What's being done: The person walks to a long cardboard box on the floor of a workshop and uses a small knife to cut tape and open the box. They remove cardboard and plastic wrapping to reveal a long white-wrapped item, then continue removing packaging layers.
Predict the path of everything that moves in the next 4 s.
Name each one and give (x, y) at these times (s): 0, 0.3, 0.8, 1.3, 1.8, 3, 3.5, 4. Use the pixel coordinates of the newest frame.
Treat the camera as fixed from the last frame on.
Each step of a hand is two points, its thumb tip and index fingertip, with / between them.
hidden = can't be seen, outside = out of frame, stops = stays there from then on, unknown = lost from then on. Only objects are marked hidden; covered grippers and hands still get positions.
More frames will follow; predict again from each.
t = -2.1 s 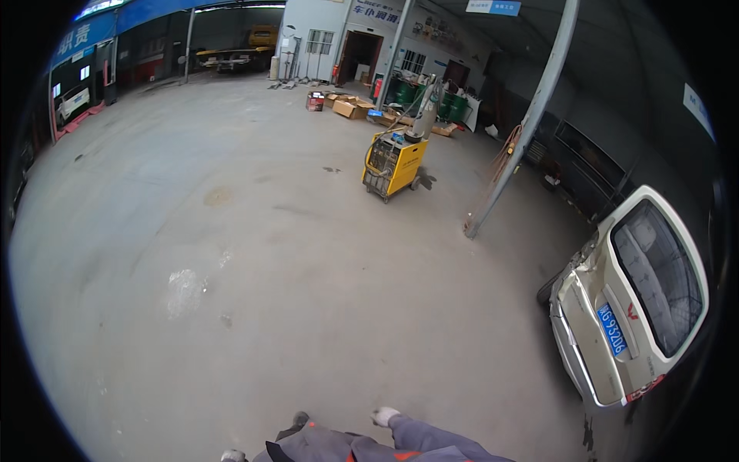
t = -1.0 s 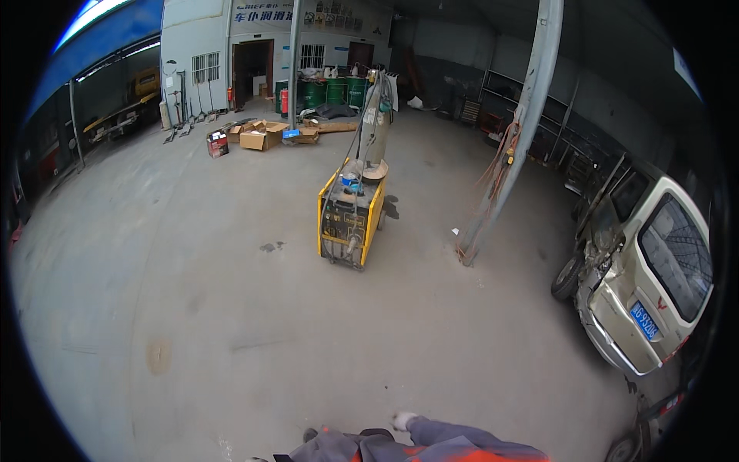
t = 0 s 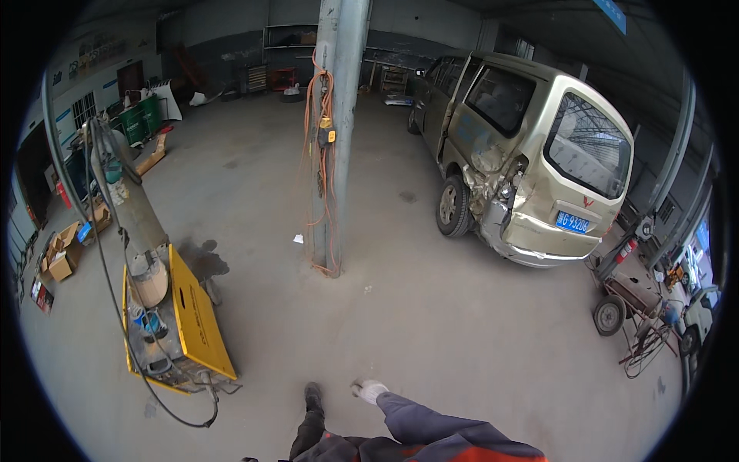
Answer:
small dark knife blade: hidden hidden hidden hidden hidden (295, 120) (268, 111) (231, 116)
left hand: (261, 461)/outside (254, 376)/(255, 378) (309, 161)/(301, 152) (343, 120)/(332, 103) (340, 123)/(329, 126) (337, 98)/(339, 90) (266, 109)/(267, 112) (230, 113)/(231, 116)
right hand: (353, 387)/(354, 385) (416, 407)/(419, 410) (416, 368)/(419, 370) (440, 233)/(439, 235) (361, 167)/(360, 170) (295, 116)/(296, 122) (270, 110)/(269, 114) (234, 117)/(231, 120)

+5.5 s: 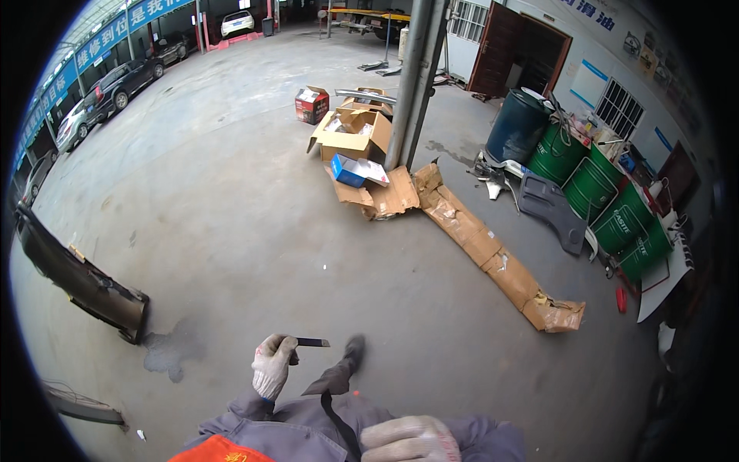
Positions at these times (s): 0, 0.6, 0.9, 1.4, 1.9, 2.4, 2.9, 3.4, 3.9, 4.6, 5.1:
small dark knife blade: (309, 342) (414, 190) (445, 182) (458, 182) (448, 203) (452, 205) (449, 200) (427, 191) (430, 199) hidden hidden
long taped cardboard box: (491, 254) (491, 254) (491, 254) (491, 254) (465, 235) (464, 231) (459, 220) (455, 203) (451, 198) (445, 193) (442, 187)
left hand: (292, 338)/(295, 345) (405, 182)/(403, 189) (439, 176)/(438, 181) (459, 180)/(457, 185) (434, 193)/(433, 196) (440, 193)/(438, 196) (431, 195)/(429, 197) (414, 178)/(409, 181) (413, 178)/(410, 183) (417, 174)/(415, 181) (401, 171)/(404, 177)
right hand: outside (422, 202)/(416, 193) (465, 185)/(464, 176) (463, 180)/(462, 183) (450, 203)/(451, 204) (455, 207)/(455, 208) (450, 200)/(453, 203) (428, 194)/(430, 193) (434, 202)/(434, 201) (432, 197)/(434, 197) (423, 188)/(426, 189)

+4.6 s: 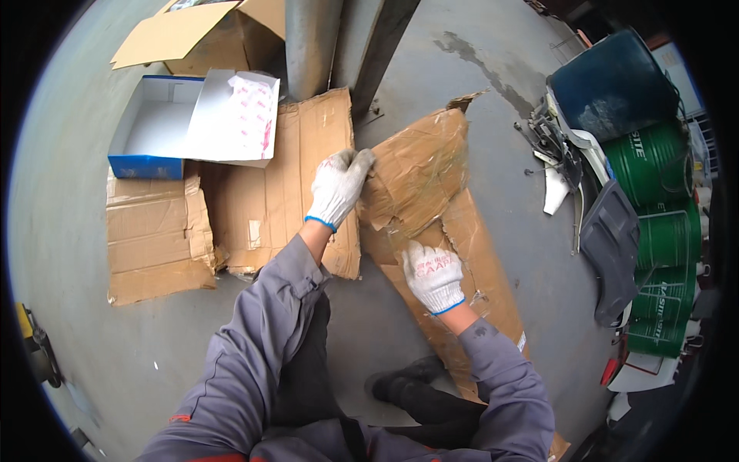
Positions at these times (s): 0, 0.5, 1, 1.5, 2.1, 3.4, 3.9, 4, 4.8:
small dark knife blade: hidden hidden hidden (443, 212) (465, 187) hidden (442, 166) (447, 165) (456, 159)
long taped cardboard box: (460, 283) (457, 275) (457, 275) (467, 280) (514, 304) (518, 295) (530, 285) (540, 284) (512, 286)
left hand: (371, 154)/(361, 173) (308, 131)/(320, 152) (315, 136)/(325, 154) (365, 163)/(370, 158) (409, 194)/(395, 197) (389, 215)/(395, 213) (385, 191)/(390, 196) (388, 184)/(396, 197) (387, 193)/(370, 174)
right hand: (408, 255)/(415, 255) (384, 212)/(395, 217) (385, 204)/(392, 206) (446, 207)/(437, 211) (463, 187)/(450, 192) (446, 159)/(444, 167) (449, 168)/(442, 183) (451, 166)/(444, 181) (457, 156)/(451, 163)

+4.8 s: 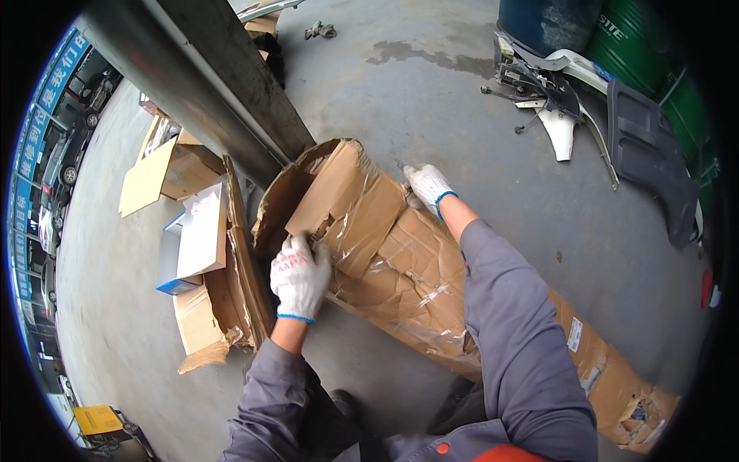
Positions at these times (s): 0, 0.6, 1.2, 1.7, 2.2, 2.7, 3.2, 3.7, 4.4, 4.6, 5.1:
small dark knife blade: (405, 171) (392, 215) (373, 275) (350, 226) (362, 232) (373, 237) hidden hidden (344, 142) (282, 125) hidden
long taped cardboard box: (456, 300) (412, 302) (418, 308) (418, 318) (419, 315) (437, 302) (466, 295) (458, 282) (422, 254) (390, 258) (419, 280)
left hand: (319, 248)/(300, 238) (282, 245)/(287, 239) (307, 246)/(304, 248) (320, 257)/(307, 247) (331, 253)/(306, 250) (333, 248)/(308, 239) (321, 269)/(288, 259) (329, 269)/(293, 254) (291, 233)/(285, 232) (307, 235)/(297, 238) (328, 249)/(320, 240)
right hand: (401, 169)/(406, 176) (337, 274)/(345, 268) (372, 285)/(387, 283) (353, 244)/(358, 250) (362, 295)/(368, 288) (379, 273)/(383, 268) (398, 180)/(402, 182) (390, 205)/(391, 202) (345, 153)/(333, 159) (293, 127)/(285, 138) (393, 237)/(401, 233)

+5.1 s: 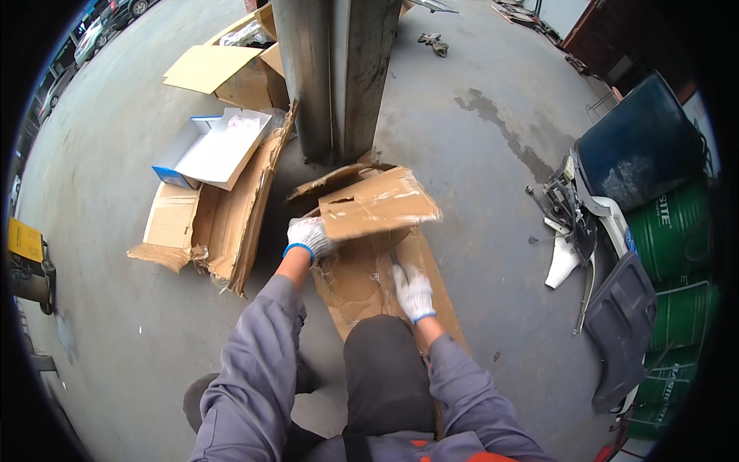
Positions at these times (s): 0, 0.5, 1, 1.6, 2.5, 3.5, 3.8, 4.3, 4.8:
small dark knife blade: hidden hidden hidden (413, 309) hidden (438, 378) (449, 350) (442, 336) (456, 355)
long taped cardboard box: (393, 312) (402, 321) (407, 336) (416, 348) (429, 352) (423, 381) (423, 373) (412, 366) (415, 370)
left hand: (333, 238)/(329, 225) (352, 211)/(355, 203) (335, 228)/(335, 223) (344, 223)/(341, 217) (365, 247)/(368, 219) (424, 309)/(419, 315) (427, 306)/(424, 318) (431, 306)/(422, 315) (421, 320)/(414, 303)
right hand: (392, 264)/(398, 263) (383, 283)/(390, 288) (385, 318)/(388, 315) (421, 317)/(427, 314) (426, 364)/(428, 359) (441, 385)/(446, 386) (443, 361)/(449, 362) (427, 347)/(452, 340) (452, 359)/(459, 358)

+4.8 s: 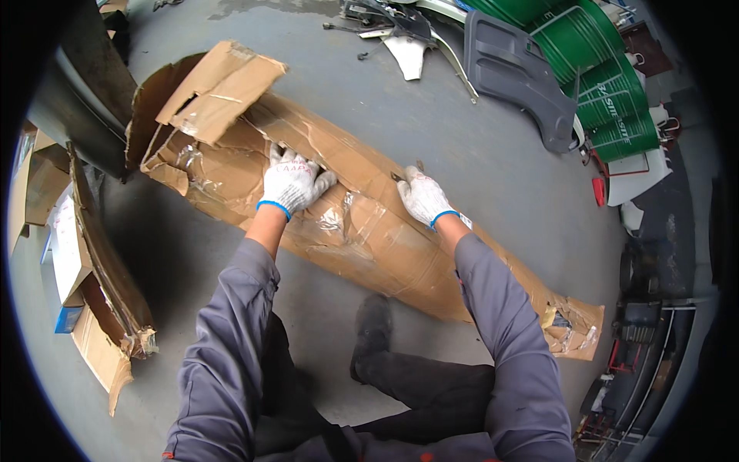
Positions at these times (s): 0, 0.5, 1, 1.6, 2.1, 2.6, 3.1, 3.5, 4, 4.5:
small dark knife blade: (396, 178) (394, 207) (436, 233) (462, 256) (436, 227) hidden hidden hidden (413, 151) (390, 209)
long taped cardboard box: (375, 225) (387, 222) (401, 222) (416, 232) (413, 232) (396, 214) (389, 214) (393, 212) (407, 222) (406, 223)
left hand: (332, 175)/(314, 172) (341, 162)/(314, 174) (343, 161)/(318, 170) (337, 161)/(314, 167) (337, 161)/(310, 169) (346, 207)/(326, 182) (340, 236)/(324, 223) (313, 315)/(292, 300) (394, 243)/(377, 211) (388, 239)/(368, 228)
right hand: (396, 183)/(402, 179) (403, 213)/(406, 209) (444, 237)/(448, 234) (470, 260)/(475, 259) (446, 234)/(453, 234) (353, 178)/(370, 156) (364, 166)/(363, 155) (367, 158)/(361, 145) (416, 160)/(418, 159) (408, 217)/(409, 213)

